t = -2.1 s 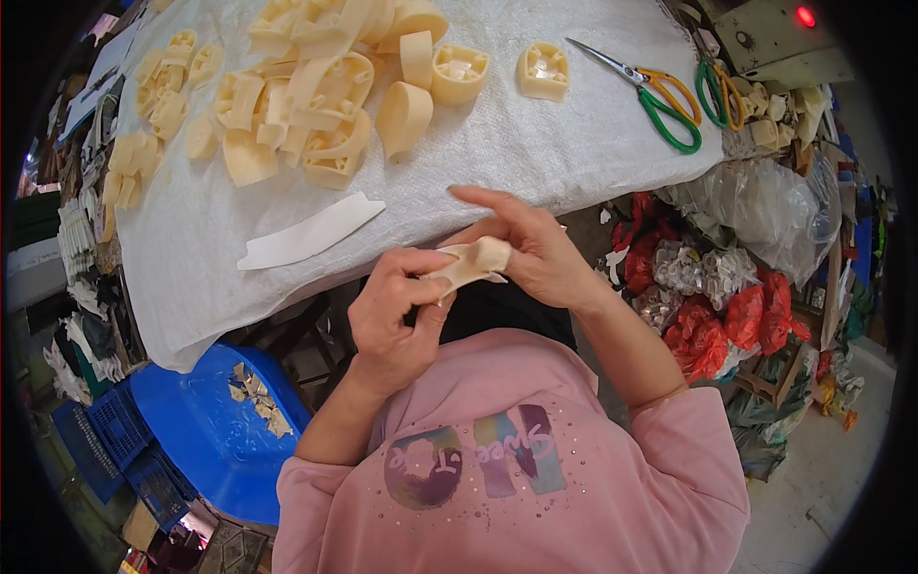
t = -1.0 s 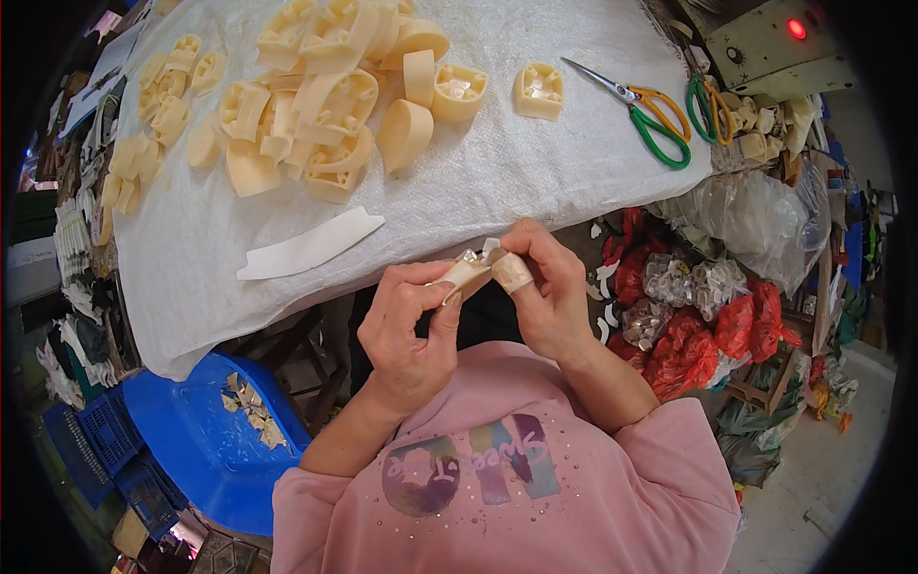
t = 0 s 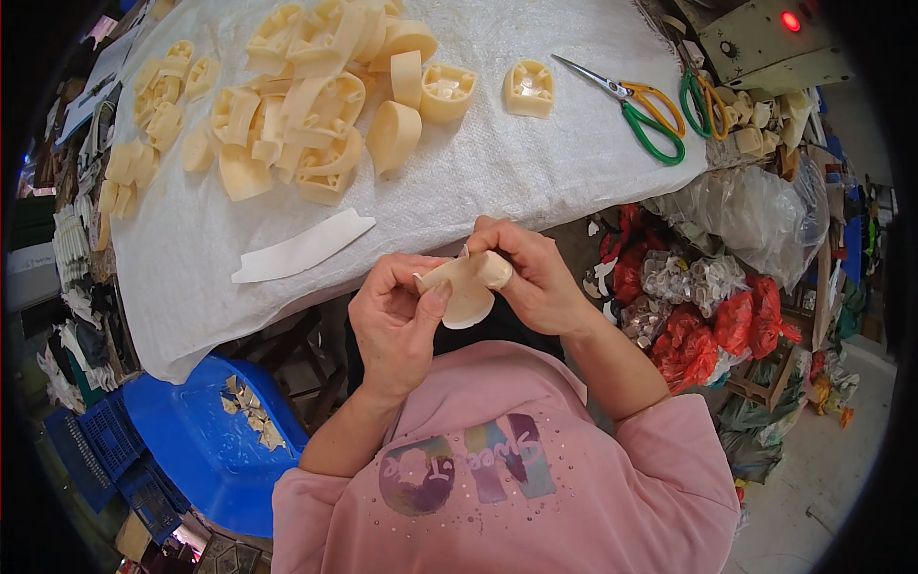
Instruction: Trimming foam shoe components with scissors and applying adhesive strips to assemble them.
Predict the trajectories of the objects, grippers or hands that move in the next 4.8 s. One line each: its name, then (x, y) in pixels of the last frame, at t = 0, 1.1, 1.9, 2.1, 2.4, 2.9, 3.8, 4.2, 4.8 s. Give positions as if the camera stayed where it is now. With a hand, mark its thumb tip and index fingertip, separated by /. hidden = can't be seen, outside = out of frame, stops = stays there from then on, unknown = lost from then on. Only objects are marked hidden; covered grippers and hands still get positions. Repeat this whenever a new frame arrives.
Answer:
cream plastic shoe heel wrapped in gold strip: (462, 291) (471, 279) (443, 298) (444, 301) (444, 298) (472, 323) (434, 291) (430, 277) (433, 273)
left hand: (451, 284)/(436, 280) (470, 327)/(458, 307) (422, 272)/(444, 224) (428, 276)/(443, 234) (406, 267)/(430, 218) (420, 282)/(457, 223) (388, 254)/(414, 242) (368, 253)/(411, 229) (433, 290)/(422, 222)
right hand: (471, 270)/(473, 265) (489, 310)/(469, 212) (461, 329)/(465, 231) (457, 331)/(451, 225) (461, 330)/(449, 230) (458, 292)/(449, 293) (452, 303)/(422, 239) (477, 271)/(431, 228) (460, 283)/(438, 216)

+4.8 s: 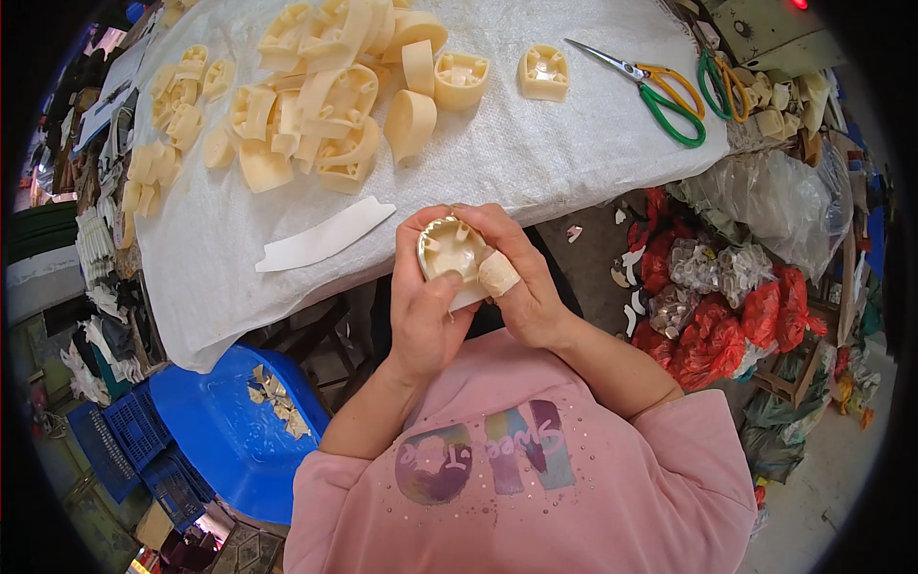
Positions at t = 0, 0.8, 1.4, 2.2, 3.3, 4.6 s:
cream plastic shoe heel wrapped in gold strip: (452, 258) (448, 266) (470, 273) (471, 270) (459, 232) (457, 260)
left hand: (452, 275)/(441, 209) (389, 253)/(429, 206) (473, 298)/(452, 232) (492, 273)/(464, 234) (482, 249)/(442, 189) (464, 304)/(449, 203)
right hand: (478, 267)/(455, 202) (490, 266)/(480, 208) (488, 229)/(475, 232) (483, 235)/(474, 221) (499, 222)/(481, 183) (567, 206)/(565, 180)

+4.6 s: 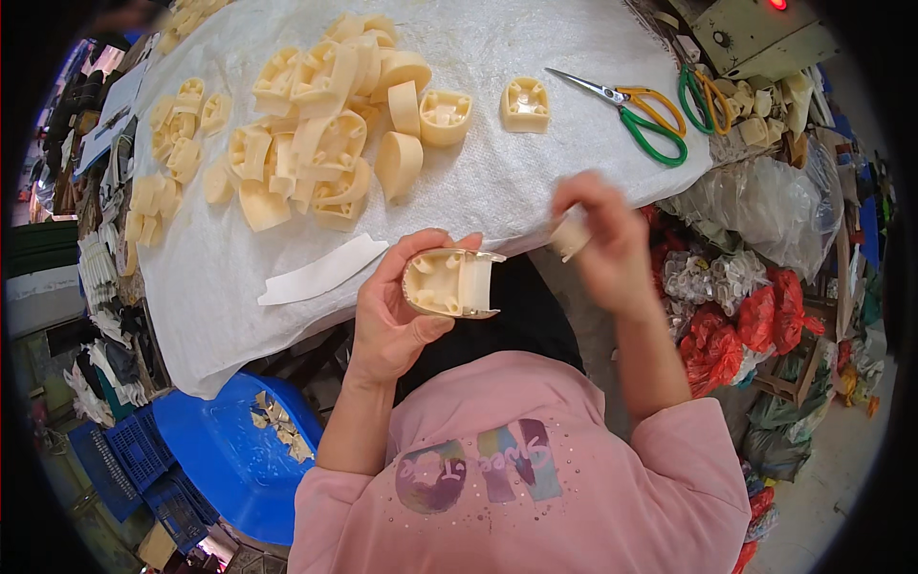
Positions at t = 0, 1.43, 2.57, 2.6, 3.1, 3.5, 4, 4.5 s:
cream plastic shoe heel wrapped in gold strip: (449, 283) (454, 254) (434, 268) (435, 265) (443, 260) stops
scissors with green and yellow handles: (617, 98) (563, 297) (595, 281) (596, 278) (612, 257) (614, 260) stops
left hand: (456, 326)/(441, 227) (470, 281)/(442, 233) (441, 300)/(419, 230) (443, 300)/(420, 230) (463, 296)/(424, 224) (469, 298)/(433, 226) (458, 293)/(428, 223) (457, 295)/(436, 229)
right hand: (555, 226)/(552, 201) (538, 347)/(532, 298) (609, 309)/(593, 259) (610, 308)/(594, 257) (627, 261)/(596, 236) (619, 263)/(595, 237) (627, 257)/(603, 235) (622, 261)/(603, 239)

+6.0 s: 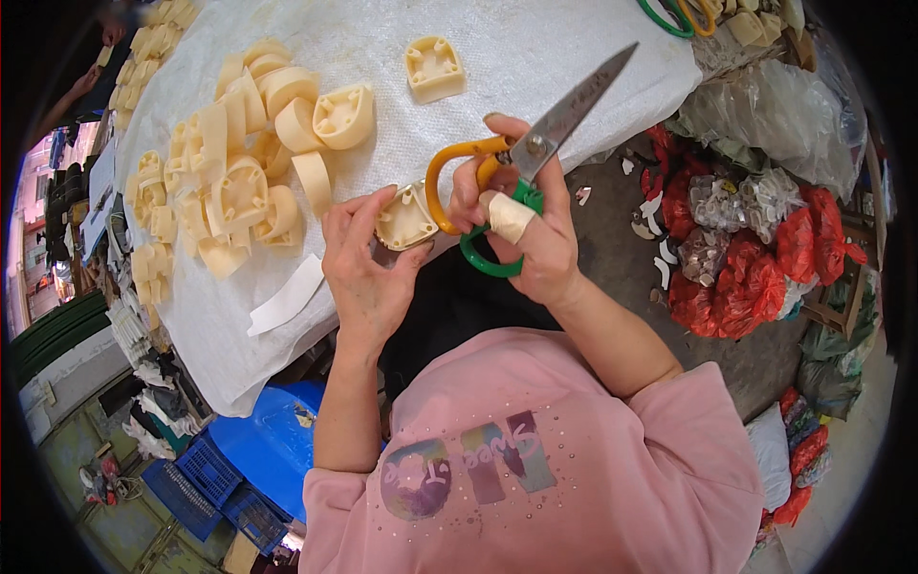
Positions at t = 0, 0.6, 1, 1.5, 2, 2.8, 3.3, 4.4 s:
cream plastic shoe heel wrapped in gold strip: (407, 218) (407, 216) (404, 221) (406, 219) (415, 215) (303, 418) hidden hidden
scissors with green and yellow handles: (529, 152) (550, 88) (505, 107) (528, 113) (554, 60) (570, 11) stops
left hand: (416, 245)/(390, 188) (408, 247)/(384, 194) (413, 245)/(386, 191) (414, 244)/(388, 192) (418, 242)/(391, 194) (303, 412)/(285, 422) (296, 351)/(273, 339) (293, 327)/(276, 315)
right hand: (490, 208)/(482, 123) (503, 143)/(500, 57) (453, 154)/(469, 71) (485, 158)/(490, 82) (506, 116)/(516, 31) (350, 262)/(314, 255) (324, 301)/(316, 292) (325, 289)/(316, 290)

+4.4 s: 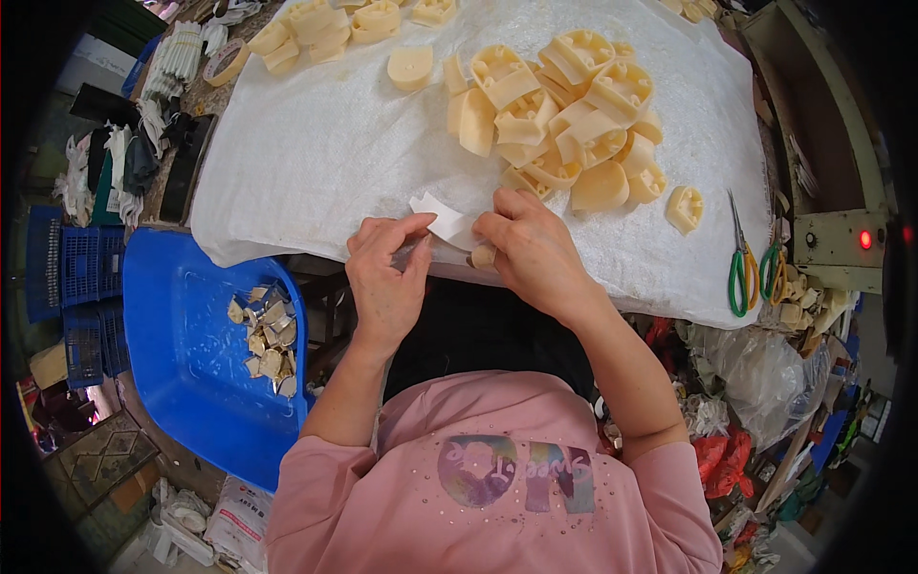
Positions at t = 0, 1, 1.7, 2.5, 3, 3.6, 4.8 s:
curved white-backed adhesive strip: (453, 224) (464, 213) (648, 240) (560, 239) (558, 245) (558, 248) (567, 261)
cream plastic shoe heel: (684, 210) (684, 210) (684, 210) (674, 202) (676, 235) (616, 305) (597, 292)
curved white-backed adhesive strip: (435, 220) (442, 215) (486, 217) (474, 215) stops
left hand: (425, 242)/(429, 218) (451, 254)/(468, 239) (455, 232)/(451, 208) (528, 218)/(560, 210) (529, 224)/(559, 216) (558, 248)/(590, 229) (534, 258)/(545, 235)
right hand: (497, 246)/(492, 239) (504, 237)/(499, 220) (644, 246)/(655, 240) (680, 241)/(681, 207) (686, 258)/(691, 221) (618, 300)/(658, 286) (598, 313)/(618, 292)

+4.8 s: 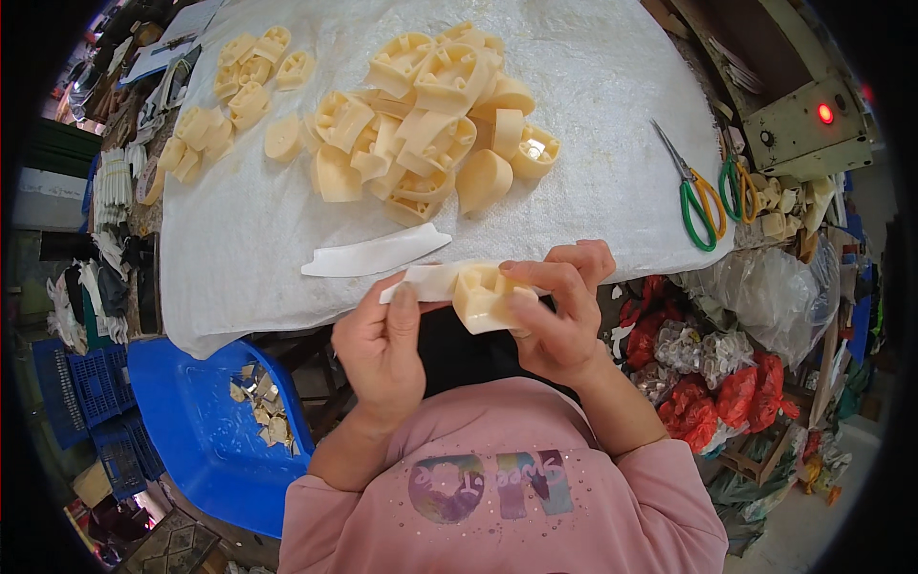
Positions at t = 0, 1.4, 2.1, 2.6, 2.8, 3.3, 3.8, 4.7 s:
curved white-backed adhesive strip: (438, 280) (452, 305) (463, 314) (462, 325) (459, 320) (469, 311) (477, 319) (426, 329)
cream plastic shoe heel: (491, 297) (489, 301) (496, 298) (493, 322) (488, 321) (497, 306) (500, 320) (447, 289)
left hand: (406, 288)/(427, 256) (424, 303)/(447, 292) (451, 333)/(448, 297) (475, 345)/(497, 306) (476, 342)/(489, 306) (475, 332)/(466, 322) (491, 321)/(477, 316) (440, 315)/(444, 307)
right hand: (514, 312)/(503, 293) (512, 327)/(482, 311) (508, 325)/(485, 315) (505, 337)/(503, 323) (506, 335)/(501, 325) (505, 324)/(504, 305) (514, 336)/(506, 318) (539, 363)/(558, 297)

